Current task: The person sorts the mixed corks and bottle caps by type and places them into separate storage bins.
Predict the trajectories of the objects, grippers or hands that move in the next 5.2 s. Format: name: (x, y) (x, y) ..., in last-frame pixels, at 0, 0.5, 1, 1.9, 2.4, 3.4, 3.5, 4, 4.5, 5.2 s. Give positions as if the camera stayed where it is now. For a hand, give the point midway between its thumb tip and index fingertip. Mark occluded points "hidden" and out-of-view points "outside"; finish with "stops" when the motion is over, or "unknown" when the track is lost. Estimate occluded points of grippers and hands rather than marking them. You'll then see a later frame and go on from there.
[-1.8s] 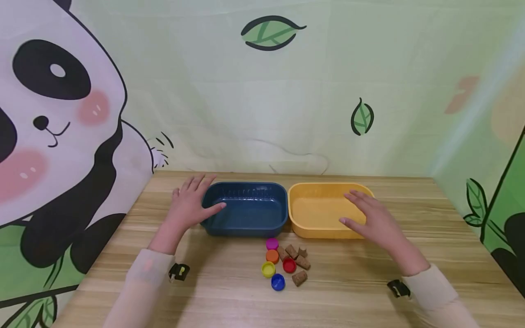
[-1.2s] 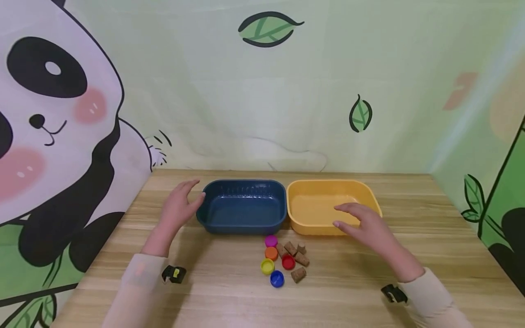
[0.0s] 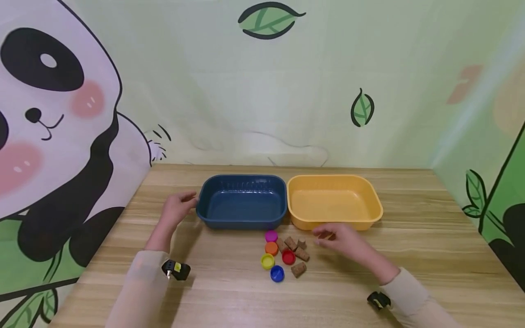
brown cork: (302, 244) (302, 244) (302, 244) (302, 242) (303, 241) (310, 237) (312, 236) (321, 226) (327, 213) (327, 196)
right hand: (307, 232) (302, 234) (298, 234) (295, 236) (295, 236) (300, 230) (302, 228) (311, 218) (317, 206) (318, 192)

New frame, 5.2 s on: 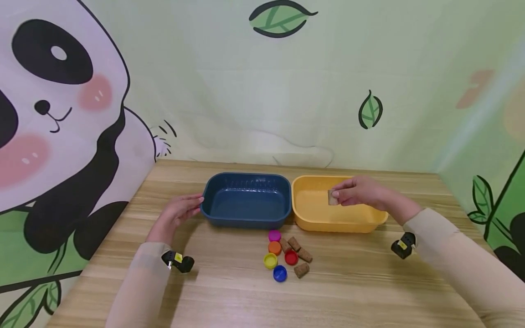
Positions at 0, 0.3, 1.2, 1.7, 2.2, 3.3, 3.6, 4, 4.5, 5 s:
brown cork: (333, 198) (333, 193) (327, 177) (320, 175) (316, 180) (314, 193) (313, 196) (314, 201) (314, 205) (312, 206)
right hand: (323, 193) (323, 188) (317, 173) (311, 171) (308, 177) (304, 189) (306, 192) (303, 197) (304, 200) (303, 202)

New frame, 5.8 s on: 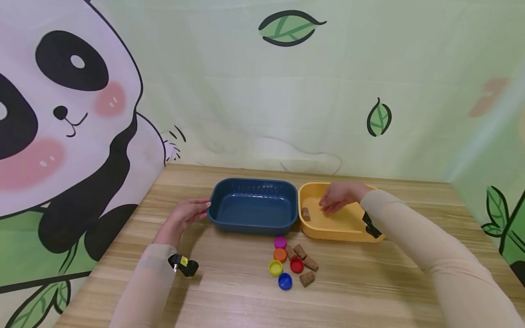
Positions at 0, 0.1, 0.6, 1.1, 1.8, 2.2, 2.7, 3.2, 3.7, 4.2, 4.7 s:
right hand: (314, 202) (316, 200) (327, 192) (333, 190) (328, 212) (323, 236) (317, 257) (308, 265) (304, 267) stops

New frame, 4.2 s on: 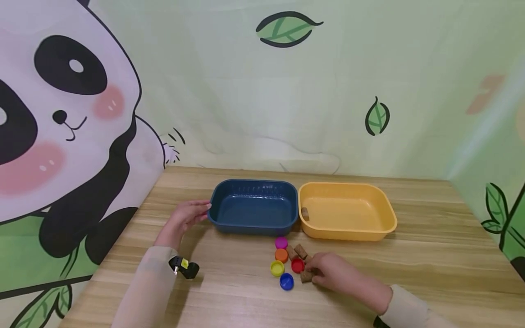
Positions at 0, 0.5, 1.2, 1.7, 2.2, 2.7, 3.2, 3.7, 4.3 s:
brown cork: (308, 276) (308, 276) (312, 264) (318, 250) (325, 244) (335, 235) (344, 215) (353, 193) (357, 169)
right hand: (301, 268) (301, 268) (305, 258) (311, 246) (318, 239) (327, 231) (337, 213) (346, 193) (348, 170)

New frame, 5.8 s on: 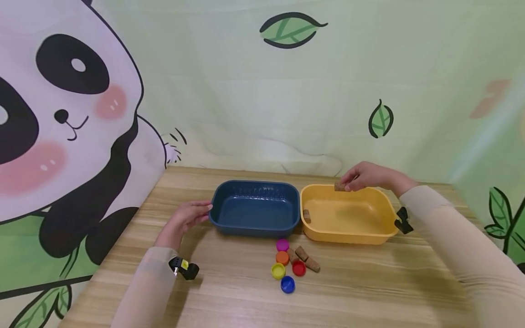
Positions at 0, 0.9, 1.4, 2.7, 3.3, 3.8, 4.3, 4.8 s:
brown cork: (341, 187) (342, 201) (343, 207) (342, 213) (342, 214) (342, 204) stops
right hand: (333, 185) (334, 198) (335, 204) (336, 210) (338, 208) (341, 199) (345, 196) (331, 210)

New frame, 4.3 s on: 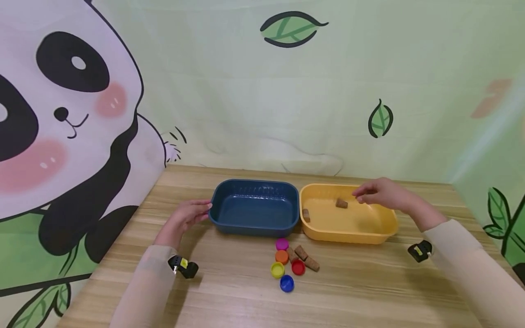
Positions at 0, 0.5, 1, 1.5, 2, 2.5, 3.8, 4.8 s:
blue bottle cap: (287, 283) (287, 283) (287, 283) (287, 283) (287, 283) (287, 283) (288, 282) (298, 268)
right hand: (345, 196) (331, 209) (314, 228) (295, 257) (285, 273) (284, 274) (282, 273) (290, 261)

